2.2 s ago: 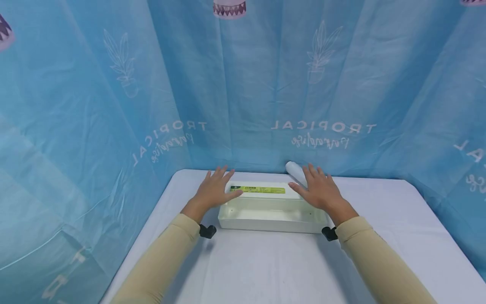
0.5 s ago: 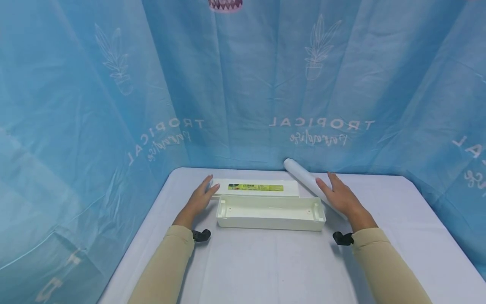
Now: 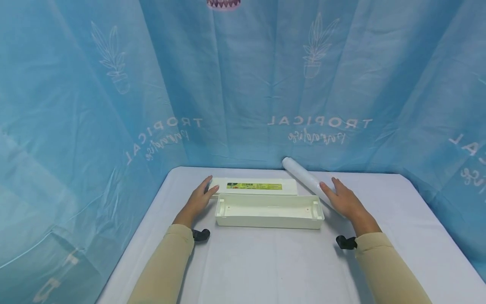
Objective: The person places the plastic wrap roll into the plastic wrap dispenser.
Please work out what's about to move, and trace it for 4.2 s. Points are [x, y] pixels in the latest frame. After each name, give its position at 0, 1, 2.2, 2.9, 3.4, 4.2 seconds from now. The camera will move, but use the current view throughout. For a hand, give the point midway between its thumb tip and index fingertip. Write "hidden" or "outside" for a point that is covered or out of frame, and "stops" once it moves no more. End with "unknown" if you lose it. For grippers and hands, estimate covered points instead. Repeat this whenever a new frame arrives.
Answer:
left hand: [210, 180] [215, 189] [225, 201] stops
right hand: [321, 180] [328, 190] [331, 200] [331, 202] [330, 202] [333, 199]

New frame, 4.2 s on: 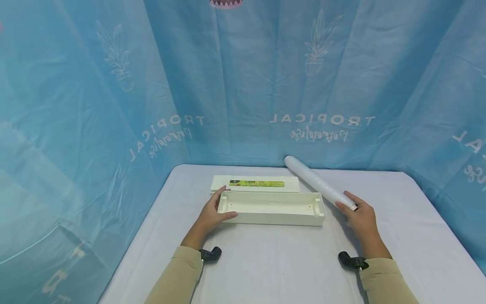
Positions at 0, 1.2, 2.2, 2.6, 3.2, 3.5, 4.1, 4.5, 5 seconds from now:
plastic wrap roll: [318, 182] [321, 181] [322, 180] [321, 180] [319, 180] [317, 180] [313, 181] [310, 181] [306, 181]
right hand: [335, 196] [340, 192] [343, 189] [342, 189] [340, 189] [339, 188] [335, 187] [332, 187] [329, 187]

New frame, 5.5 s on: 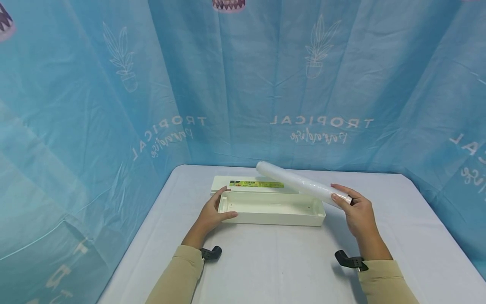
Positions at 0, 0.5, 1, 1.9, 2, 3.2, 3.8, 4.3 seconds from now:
plastic wrap roll: [303, 182] [301, 184] [299, 185] [294, 187] [293, 187] [289, 192] [285, 195] [280, 197]
right hand: [326, 188] [324, 189] [323, 190] [319, 191] [319, 191] [316, 194] [314, 195] [310, 196]

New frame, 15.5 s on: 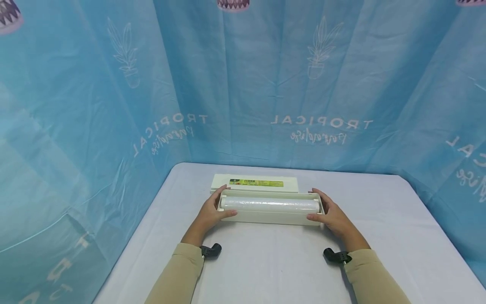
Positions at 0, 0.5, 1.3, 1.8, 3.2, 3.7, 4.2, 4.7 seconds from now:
white dispenser lid with green label: [254, 183] [254, 183] [254, 183] [255, 182] [252, 180] [251, 178] [252, 175] [254, 171]
left hand: [227, 197] [226, 195] [214, 177] [217, 180] [219, 181] [217, 180] [216, 177] [217, 174]

